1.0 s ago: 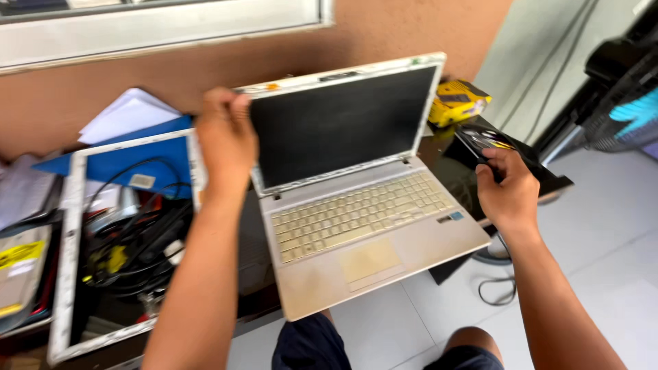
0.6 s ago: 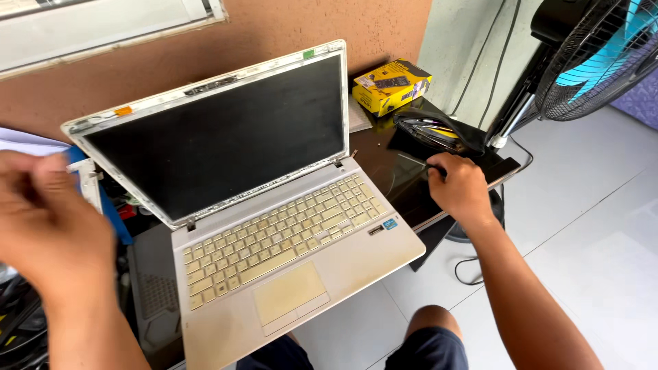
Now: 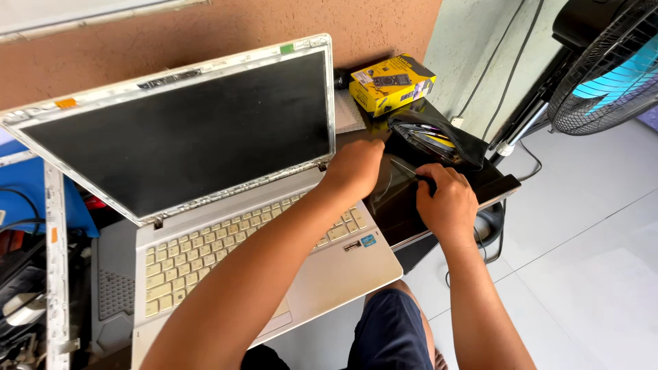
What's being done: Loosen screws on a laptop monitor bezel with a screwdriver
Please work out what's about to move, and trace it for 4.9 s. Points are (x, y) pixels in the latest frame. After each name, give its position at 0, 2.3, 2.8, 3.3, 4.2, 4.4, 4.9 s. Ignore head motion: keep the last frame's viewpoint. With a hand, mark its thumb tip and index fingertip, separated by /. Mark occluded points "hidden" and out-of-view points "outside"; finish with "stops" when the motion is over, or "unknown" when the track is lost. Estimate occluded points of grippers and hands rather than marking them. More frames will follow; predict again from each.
white laptop: (231, 200) (276, 201) (288, 207) (300, 213) (274, 204) (275, 203) (264, 201)
black-handled screwdriver: (419, 178) (160, 268) (174, 256) (163, 256) (176, 254) (176, 256) (163, 258)
left hand: (375, 163)/(375, 160) (135, 227)/(111, 242) unknown
right hand: (427, 185)/(421, 174) (168, 280)/(163, 263) (182, 260)/(190, 269) (167, 262)/(162, 249) (179, 261)/(178, 248) (178, 264)/(178, 251) (165, 266)/(164, 252)

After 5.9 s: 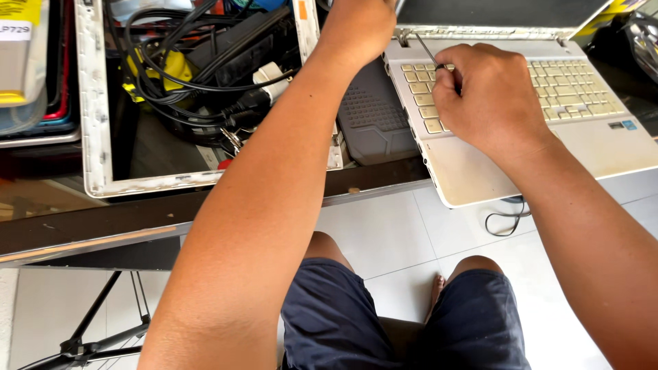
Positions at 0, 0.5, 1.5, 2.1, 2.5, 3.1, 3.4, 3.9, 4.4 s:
white laptop: (529, 67) (523, 72) (518, 65) (517, 65) (507, 63) (508, 57) (518, 55) (521, 57) (513, 45)
black-handled screwdriver: (438, 65) (419, 67) (421, 66) (417, 64) (419, 69) (422, 69) (446, 70) stops
left hand: outside/(407, 18) (392, 32)/(399, 47) (318, 118)/(332, 120) (393, 9)/(410, 15) outside outside/(392, 14) outside outside/(393, 7) outside/(381, 23)
right hand: (449, 76)/(437, 68) (425, 74)/(420, 69) (428, 73)/(421, 64) (428, 72)/(416, 65) (426, 78)/(418, 61) (428, 76)/(433, 70) (451, 78)/(450, 68) (449, 92)/(441, 78) (451, 88)/(447, 82)

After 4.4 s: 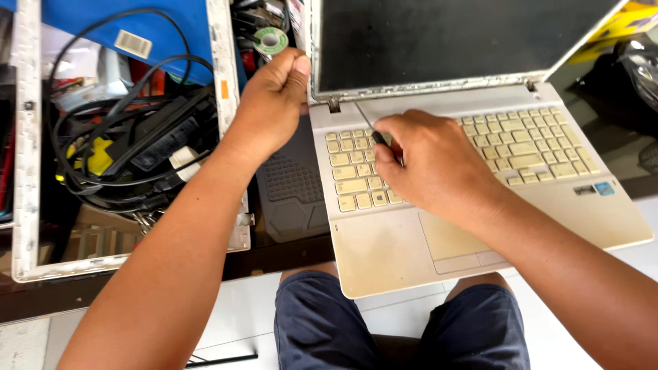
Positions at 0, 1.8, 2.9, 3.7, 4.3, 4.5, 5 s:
white laptop: (447, 103) (451, 122) (459, 152) (456, 127) (461, 126) (458, 126) (452, 128)
black-handled screwdriver: (376, 135) hidden (356, 151) (359, 141) (361, 138) (357, 127) (353, 122)
left hand: (306, 63)/(308, 87) (327, 84)/(338, 70) (317, 121)/(350, 109) (322, 122)/(356, 111) (317, 118)/(356, 105) (319, 120)/(357, 105) (323, 113)/(355, 108)

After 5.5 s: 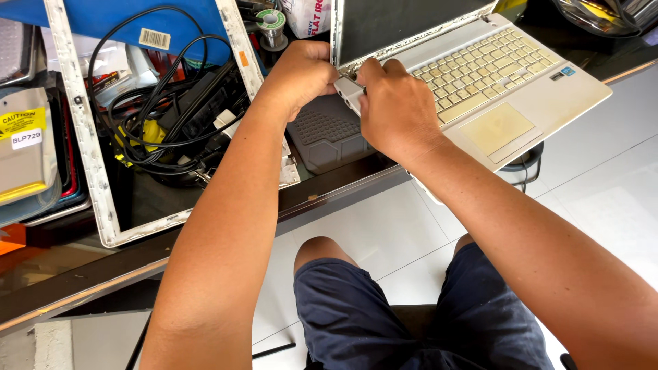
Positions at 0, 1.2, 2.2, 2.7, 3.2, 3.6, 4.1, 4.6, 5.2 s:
white laptop: (437, 62) (414, 64) (422, 36) (420, 38) (421, 51) (412, 61) (420, 58) (432, 40) (442, 35)
black-handled screwdriver: (359, 86) outside outside outside outside outside (510, 1) (483, 26) (365, 36)
left hand: (332, 77)/(355, 68) (320, 76)/(321, 88) (310, 38)/(320, 61) (310, 36)/(319, 59) (316, 54)/(315, 77) (315, 63)/(313, 74) (317, 61)/(317, 70) (321, 52)/(321, 69) (317, 61)/(314, 49)
right hand: (363, 96)/(368, 87) (490, 5)/(484, 2) outside/(506, 5) outside/(498, 6) (485, 6)/(484, 17) (498, 9)/(488, 12) (495, 8)/(490, 9) (491, 25)/(465, 2) (385, 37)/(373, 41)

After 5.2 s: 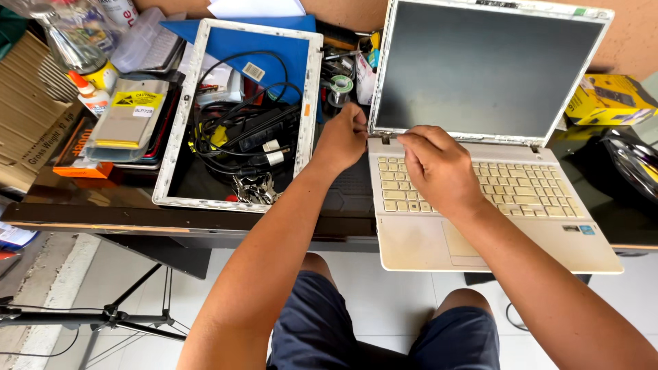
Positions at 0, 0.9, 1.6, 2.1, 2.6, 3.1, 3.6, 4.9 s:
white laptop: (475, 152) (464, 152) (453, 160) (439, 163) (435, 167) (434, 159) (451, 162) (467, 194)
black-handled screwdriver: (396, 136) (389, 135) (386, 150) (386, 147) (380, 145) (376, 138) (380, 141) (454, 153)
left hand: (363, 132)/(364, 123) (363, 135)/(377, 132) (360, 135)/(370, 126) (352, 141)/(365, 126) (350, 146)/(366, 129) (353, 143)/(368, 133) (364, 141)/(373, 138) (337, 140)/(343, 135)
right hand: (412, 142)/(400, 142) (408, 141)/(397, 142) (388, 159)/(401, 146) (375, 157)/(399, 148) (393, 149)/(392, 147) (388, 151)/(382, 134) (384, 149)/(387, 133) (467, 155)/(457, 147)

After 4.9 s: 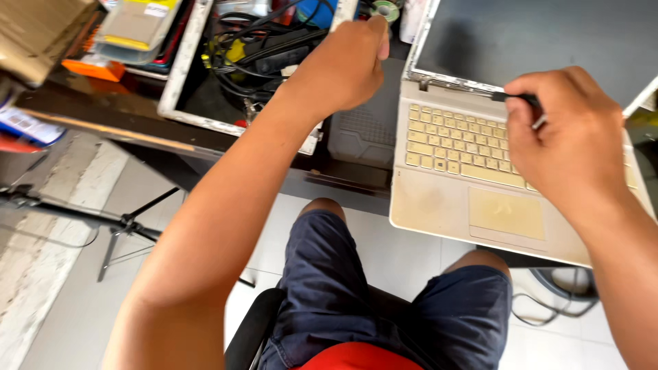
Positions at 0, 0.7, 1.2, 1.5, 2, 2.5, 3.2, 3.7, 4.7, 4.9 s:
white laptop: (499, 121) (499, 121) (537, 104) (526, 104) (499, 103) (509, 102) (509, 102) (505, 96) (539, 111) (556, 113)
black-handled screwdriver: (504, 97) (466, 93) (447, 81) (439, 87) (425, 88) (428, 79) (425, 75) (436, 80) (443, 90) (473, 98)
left hand: (367, 67)/(375, 61) (369, 88)/(376, 96) (407, 75)/(423, 35) (410, 71)/(408, 68) (405, 76)/(421, 73) (418, 68)/(426, 63) (425, 69)/(430, 61) (411, 61)/(418, 51) (423, 79)/(421, 86) (419, 78)/(426, 82)
right hand: (521, 101)/(510, 89) (477, 97)/(473, 90) (459, 86)/(456, 78) (446, 91)/(450, 87) (458, 107)/(439, 108) (434, 97)/(436, 90) (429, 95)/(434, 89) (439, 89)/(449, 88) (470, 107)/(452, 88) (486, 108)/(477, 89)

